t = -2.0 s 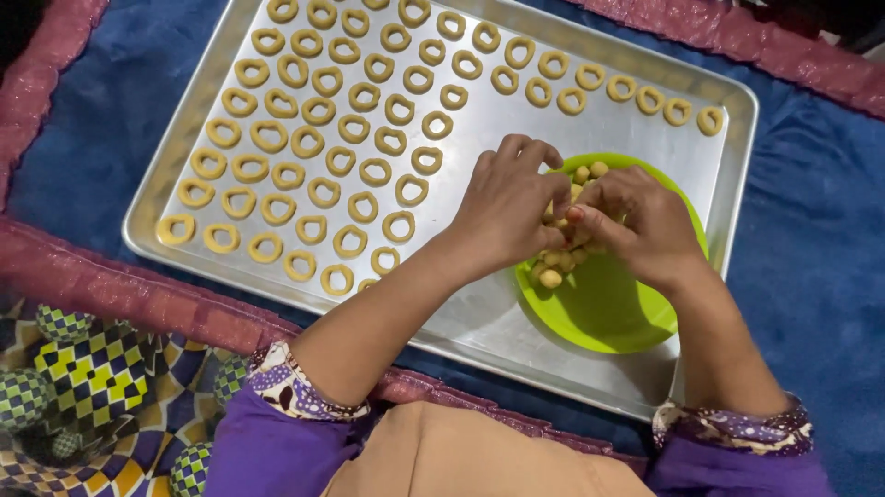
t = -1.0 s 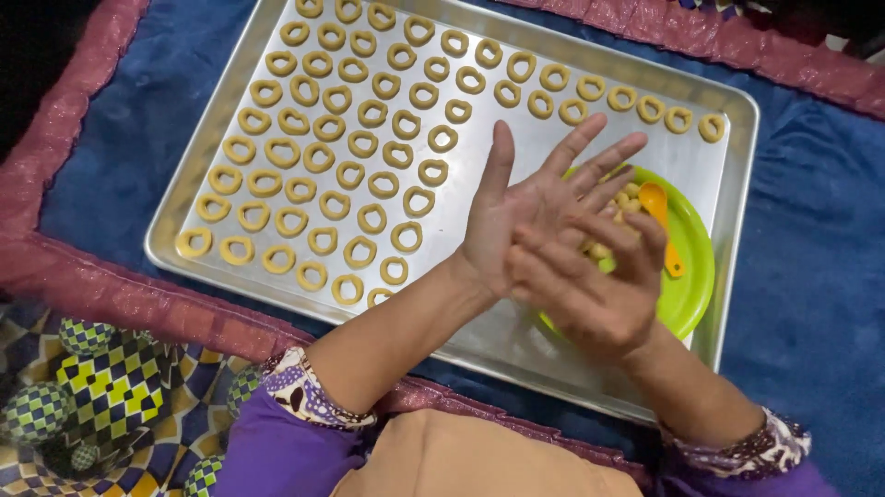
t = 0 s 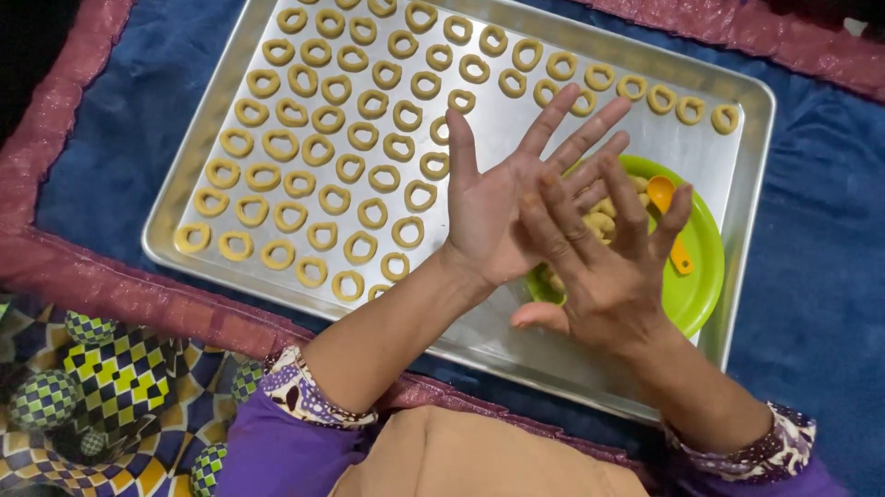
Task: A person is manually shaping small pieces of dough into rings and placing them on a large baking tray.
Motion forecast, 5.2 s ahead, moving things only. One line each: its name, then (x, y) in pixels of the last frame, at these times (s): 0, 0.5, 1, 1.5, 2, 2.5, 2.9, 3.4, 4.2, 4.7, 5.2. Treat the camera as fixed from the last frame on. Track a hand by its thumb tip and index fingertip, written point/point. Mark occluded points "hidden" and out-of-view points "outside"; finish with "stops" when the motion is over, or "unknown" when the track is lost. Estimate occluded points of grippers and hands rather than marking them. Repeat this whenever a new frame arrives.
small dough piece shaped into a ring: (527, 197) (522, 199) (518, 202) (513, 204) (509, 201) (507, 208) (547, 213) (499, 221) (517, 214) (532, 214) (496, 218)
left hand: (449, 113)/(577, 87) (446, 116)/(581, 87) (457, 114)/(584, 95) (450, 109)/(578, 91) (445, 108)/(572, 90) (453, 108)/(575, 97) (454, 114)/(600, 100) (465, 103)/(581, 105) (450, 122)/(585, 106) (454, 119)/(594, 106) (462, 114)/(590, 105)
right hand: (499, 317)/(517, 197) (492, 306)/(512, 182) (490, 331)/(502, 199) (475, 335)/(488, 210) (470, 331)/(483, 211) (472, 336)/(488, 217) (529, 274)/(565, 146) (472, 343)/(484, 225) (492, 312)/(504, 190) (504, 288)/(535, 163) (477, 341)/(482, 224)

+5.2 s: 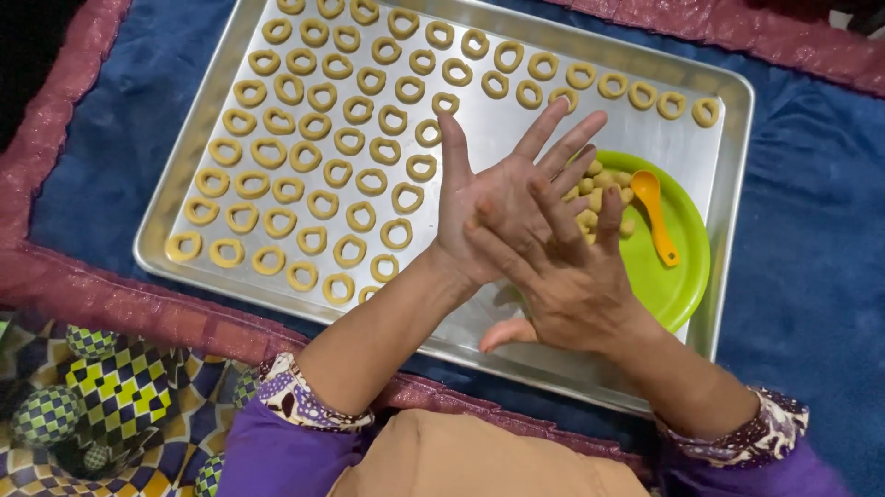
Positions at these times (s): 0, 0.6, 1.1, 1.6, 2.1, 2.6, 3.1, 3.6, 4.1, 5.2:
small dough piece shaped into a ring: (480, 217) (491, 200) (560, 194) (579, 150) (547, 170) (571, 173) (564, 180) (613, 101) (608, 100) (588, 110)
left hand: (441, 113)/(567, 101) (433, 115)/(562, 96) (507, 135)/(592, 124) (579, 169)/(576, 148) (546, 148)/(539, 122) (550, 175)/(561, 156) (552, 183)/(572, 163) (598, 105)/(610, 75) (596, 88)/(598, 74) (547, 74)/(567, 42)
right hand: (466, 340)/(466, 223) (479, 304)/(481, 181) (548, 210)/(554, 202) (605, 166)/(595, 130) (557, 205)/(570, 175) (581, 171)/(589, 155) (567, 171)/(574, 162) (629, 98)/(631, 87) (619, 93)/(624, 95) (586, 213)/(582, 185)

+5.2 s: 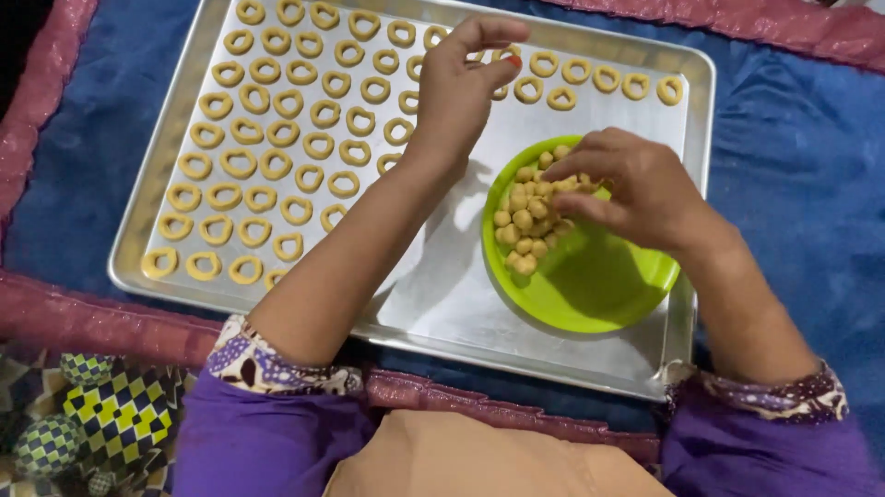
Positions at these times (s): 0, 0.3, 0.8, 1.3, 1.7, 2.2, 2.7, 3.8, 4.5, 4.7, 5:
small dough piece shaped into a ring: (548, 188) (534, 181) (481, 224) (476, 220) (473, 217) (469, 214) (473, 212) (485, 221) (459, 229) (473, 224) (489, 238)
left hand: (508, 71)/(524, 39) (506, 130)/(514, 104) (388, 140)/(506, 99) (391, 144)/(516, 110) (395, 142)/(519, 107) (397, 146)/(516, 109) (404, 141)/(519, 116) (408, 145)/(530, 124) (400, 147)/(517, 126) (407, 145)/(512, 130) (412, 145)/(526, 128)
right hand: (558, 206)/(551, 178) (547, 197)/(541, 170) (470, 327)/(472, 196) (459, 334)/(456, 213) (459, 314)/(463, 198) (460, 311)/(462, 198) (462, 304)/(468, 189) (471, 311)/(475, 182) (453, 335)/(452, 225) (461, 316)/(465, 196) (477, 312)/(480, 180)

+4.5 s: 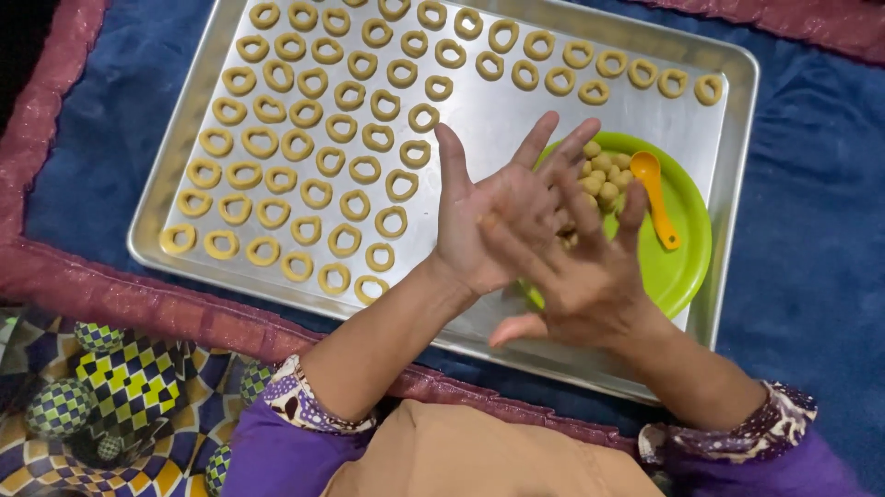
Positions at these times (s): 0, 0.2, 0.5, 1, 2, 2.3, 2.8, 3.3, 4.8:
small dough piece shaped into a ring: (488, 221) (503, 216) (519, 232) (492, 213) (551, 173) (537, 173) (575, 176) (584, 175) (630, 94)
green plate of dough balls: (613, 231) (613, 231) (613, 231) (613, 231) (613, 231) (613, 231) (613, 231) (613, 231) (573, 258)
left hand: (430, 130)/(557, 112) (438, 128)/(555, 117) (443, 128)/(568, 115) (437, 123)/(569, 99) (558, 149)/(564, 139) (531, 132)/(530, 120) (559, 170)/(569, 154) (578, 176)/(589, 150) (547, 151)/(552, 152)
right hand: (475, 332)/(481, 217) (485, 313)/(497, 186) (501, 310)/(514, 169) (477, 318)/(485, 202) (570, 193)/(583, 175) (550, 224)/(566, 189) (594, 171)/(600, 156) (586, 164)/(597, 151) (634, 164)/(624, 169)

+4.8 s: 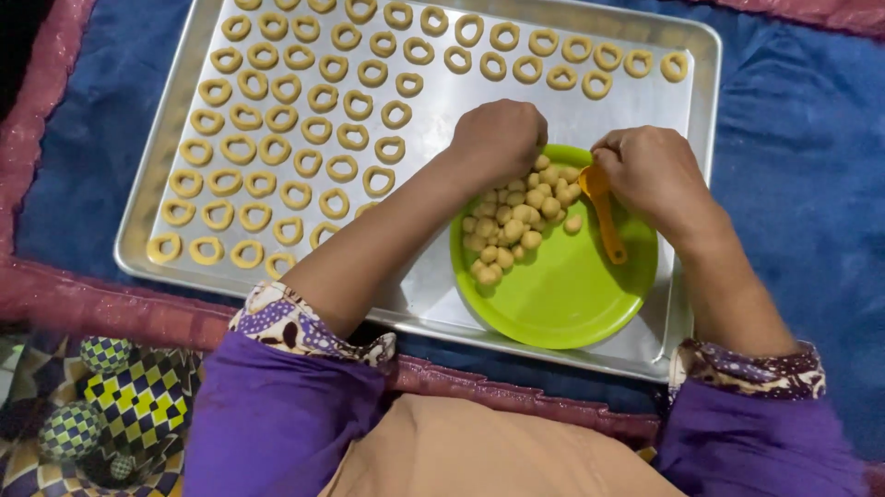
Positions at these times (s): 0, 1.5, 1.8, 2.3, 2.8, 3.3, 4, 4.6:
small dough piece shaped into a ring: hidden (483, 223) (484, 218) (488, 208) (490, 200) (497, 200) (467, 225) hidden
left hand: (524, 145)/(530, 147) (399, 116)/(502, 78) (403, 126)/(520, 86) (413, 125)/(535, 93) (425, 124)/(549, 102) (424, 125)/(545, 99) (424, 114)/(529, 93) (418, 120)/(542, 93)
right hand: (608, 153)/(600, 159) (461, 347)/(453, 235) (469, 322)/(467, 210) (472, 313)/(469, 198) (491, 307)/(482, 182) (482, 295)/(490, 171) (469, 340)/(456, 234) (470, 309)/(468, 197)

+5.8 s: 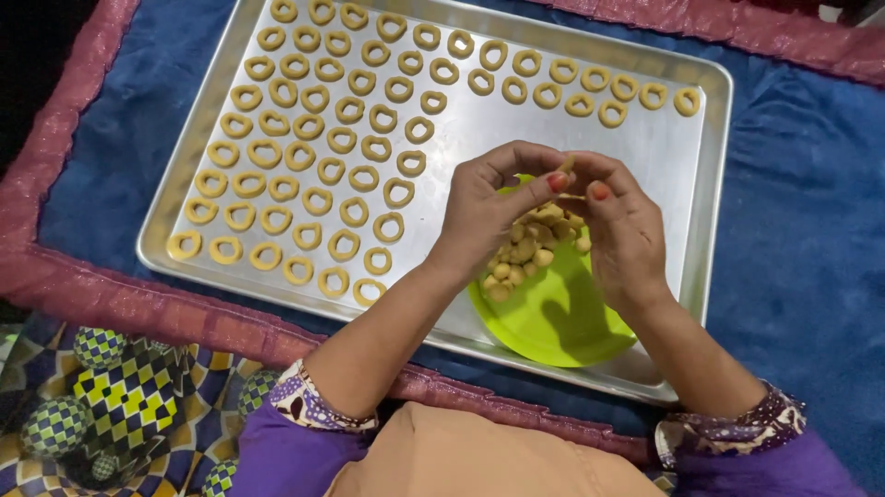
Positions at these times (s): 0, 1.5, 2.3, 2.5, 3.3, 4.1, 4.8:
small dough piece shaped into a ring: (567, 174) (559, 192) (653, 119) (651, 122) (644, 118) stops
small dough ball: hidden hidden hidden hidden (503, 231) (495, 231) (516, 218)
left hand: (563, 180)/(560, 163) (554, 190)/(569, 167) (648, 113)/(640, 96) (648, 105)/(643, 87) (533, 114)/(535, 87) (411, 129)/(517, 78) (426, 129)/(553, 96)
right hand: (593, 183)/(567, 155) (562, 173)/(569, 166) (666, 108)/(667, 113) (665, 109)/(672, 112) (516, 233)/(506, 230) (467, 350)/(476, 232) (475, 318)/(499, 197)

